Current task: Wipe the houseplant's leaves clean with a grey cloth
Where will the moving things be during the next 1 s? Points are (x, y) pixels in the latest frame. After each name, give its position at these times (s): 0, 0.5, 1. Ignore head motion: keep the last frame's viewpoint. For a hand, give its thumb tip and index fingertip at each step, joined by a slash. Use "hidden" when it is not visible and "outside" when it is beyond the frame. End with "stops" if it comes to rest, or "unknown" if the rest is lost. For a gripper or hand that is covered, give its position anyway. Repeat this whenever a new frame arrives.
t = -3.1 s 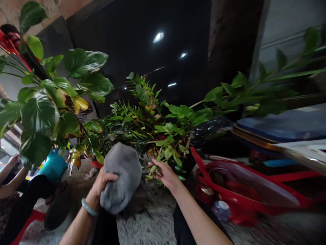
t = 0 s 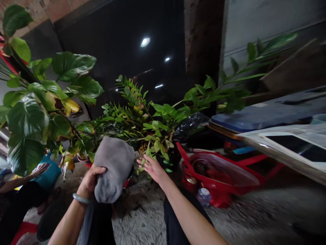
grey cloth: (114, 168) (117, 197) (123, 216)
left hand: (106, 173)/(109, 165) (109, 184)/(109, 183) (109, 189)/(116, 188)
right hand: (143, 156)/(143, 157) (119, 203)/(120, 195) (122, 218)/(124, 207)

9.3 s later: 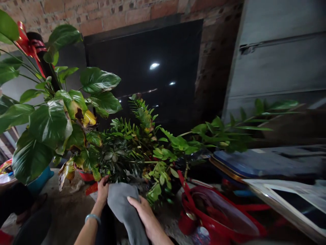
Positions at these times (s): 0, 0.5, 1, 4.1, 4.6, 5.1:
grey cloth: (126, 211) (125, 205) (122, 209) (134, 183) (141, 178) (138, 182)
left hand: (110, 182)/(110, 177) (113, 189)/(114, 183) (112, 187)/(113, 181) (114, 184)/(114, 190) stops
right hand: (129, 195)/(127, 195) (129, 194)/(127, 194) (126, 194)/(127, 195) (137, 176)/(138, 174) (144, 174)/(145, 172) (140, 181)/(141, 178)

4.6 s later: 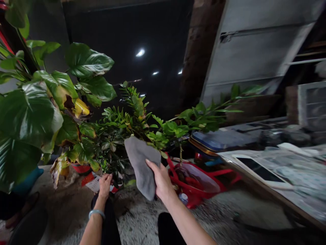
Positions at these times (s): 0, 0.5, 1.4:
grey cloth: (142, 165) (140, 170) (134, 196)
right hand: (145, 162)/(145, 159) (143, 169)/(142, 165) (137, 185)/(134, 182)

